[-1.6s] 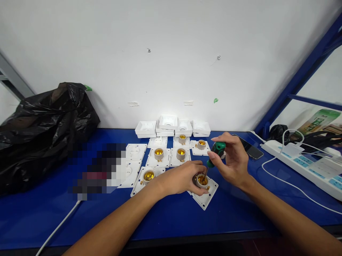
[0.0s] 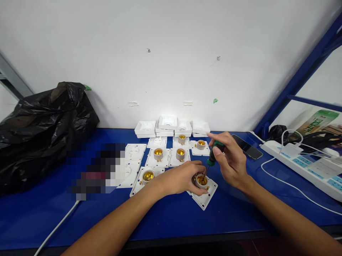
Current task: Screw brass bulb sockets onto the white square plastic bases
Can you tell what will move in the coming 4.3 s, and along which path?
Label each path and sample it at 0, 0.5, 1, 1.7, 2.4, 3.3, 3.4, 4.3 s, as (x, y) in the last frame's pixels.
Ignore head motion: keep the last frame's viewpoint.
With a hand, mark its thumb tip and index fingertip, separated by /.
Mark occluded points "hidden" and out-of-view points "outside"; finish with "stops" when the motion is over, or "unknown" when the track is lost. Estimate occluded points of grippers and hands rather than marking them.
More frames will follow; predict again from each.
right hand: (213, 151)/(208, 136) (211, 151)/(205, 138) (206, 154)/(212, 138) (205, 155)/(211, 141) (208, 154)/(205, 140) (210, 154)/(204, 136) (207, 155)/(207, 138) (209, 150)/(214, 142)

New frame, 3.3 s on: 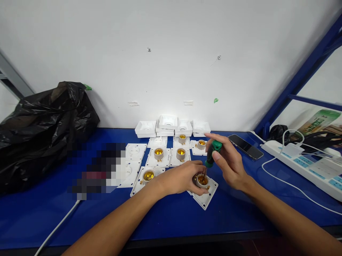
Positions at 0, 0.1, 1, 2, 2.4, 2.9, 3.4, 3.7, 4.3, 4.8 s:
right hand: (211, 154)/(205, 136) (208, 155)/(208, 138) (210, 150)/(215, 142) (208, 156)/(215, 144) (205, 157)/(209, 142) (206, 155)/(215, 142) (205, 159)/(213, 144) (211, 157)/(210, 142) (210, 155)/(206, 142) (205, 154)/(205, 142)

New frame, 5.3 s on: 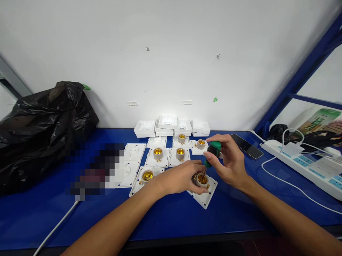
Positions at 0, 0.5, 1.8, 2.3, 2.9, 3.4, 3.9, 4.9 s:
green and black screwdriver: (211, 156) (207, 157) (212, 159) (211, 158) (210, 158) (211, 158) (212, 157) (219, 150)
right hand: (205, 154)/(206, 143) (204, 156)/(204, 142) (212, 154)/(208, 145) (211, 153)/(211, 144) (210, 156)/(207, 143) (208, 155)/(212, 143) (211, 157)/(214, 143) (228, 142)/(222, 130)

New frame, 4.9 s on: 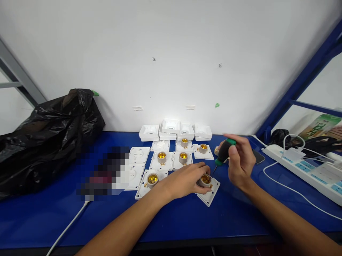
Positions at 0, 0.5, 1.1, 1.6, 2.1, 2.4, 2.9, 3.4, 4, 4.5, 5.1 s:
green and black screwdriver: (222, 155) (220, 145) (223, 145) (221, 145) (220, 145) (221, 145) (223, 144) (223, 143) (221, 143) (221, 143) (225, 141)
white base with brass socket: (207, 186) (210, 170) (207, 167) (207, 165) stops
white base with brass socket: (161, 160) (161, 160) (161, 160) (161, 160) (161, 160) (161, 160) (161, 160) (161, 160) (169, 148) (168, 146) (166, 143)
white base with brass socket: (152, 183) (152, 183) (152, 183) (152, 183) (152, 183) (152, 183) (152, 183) (152, 183) (161, 170) (163, 160) (163, 157)
white square plastic base: (161, 146) (161, 146) (161, 146) (162, 145) (163, 145) (163, 143) (208, 195) (224, 195) stops
left hand: (213, 193)/(210, 179) (214, 170)/(208, 163) (211, 168)/(206, 161) (170, 144)/(172, 146) (150, 149)/(154, 152) (152, 148)/(153, 149) (181, 195)/(193, 203) (201, 186)/(201, 180) (163, 155)/(173, 146) (170, 144)/(174, 140) (210, 165)/(210, 157)
right hand: (230, 147)/(224, 135) (224, 132)/(220, 128) (224, 135)/(224, 129) (222, 136)/(221, 129) (219, 137)/(219, 130) (220, 137)/(220, 130) (224, 134)/(223, 129) (224, 135)/(224, 129) (221, 136)/(220, 130) (221, 136)/(221, 130) (228, 132)/(228, 127)

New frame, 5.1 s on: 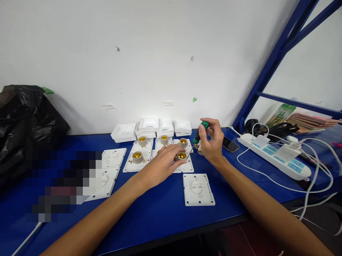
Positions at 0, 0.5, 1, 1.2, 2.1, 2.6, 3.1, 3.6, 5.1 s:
green and black screwdriver: (198, 136) (199, 135) (199, 136) (198, 136) (201, 134) (210, 127) (205, 127) (198, 138) (200, 135)
white base with brass socket: (182, 161) (152, 189) (124, 198) stops
white square plastic base: (198, 189) (198, 189) (198, 189) (198, 189) (183, 185) (176, 183) (175, 186) (174, 187) (170, 187)
brass bulb socket: hidden hidden hidden hidden hidden (209, 154) (209, 154) (206, 167) (176, 163)
left hand: (187, 161)/(187, 154) (155, 184)/(157, 173) (159, 179)/(162, 172) (163, 175)/(173, 172) unknown
right hand: (200, 127)/(200, 122) (202, 126)/(202, 120) (201, 127)/(200, 122) (201, 127)/(200, 122) (202, 125)/(202, 120) (210, 120)/(211, 114) (200, 128)/(200, 125) (191, 137)/(192, 134) (199, 125)/(201, 122)

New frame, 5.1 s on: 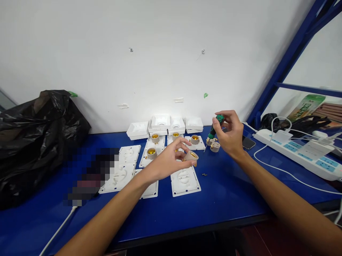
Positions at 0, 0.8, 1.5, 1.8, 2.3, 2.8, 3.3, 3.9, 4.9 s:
green and black screwdriver: (213, 130) (208, 135) (208, 137) (207, 137) (207, 137) (207, 137) (203, 137) (205, 138) (200, 144)
brass bulb socket: (191, 158) (185, 175) (183, 177) (183, 177) (183, 176) (184, 173) (182, 175) (183, 176) (185, 174)
left hand: (197, 162)/(193, 149) (190, 184)/(194, 167) (184, 200)/(197, 174) (183, 202)/(198, 180) (184, 185)/(195, 174) (196, 180)/(185, 173) (195, 183)/(185, 175) (194, 187)/(189, 180) (190, 186)/(184, 177)
right hand: (213, 120)/(215, 117) (207, 125)/(208, 121) unknown

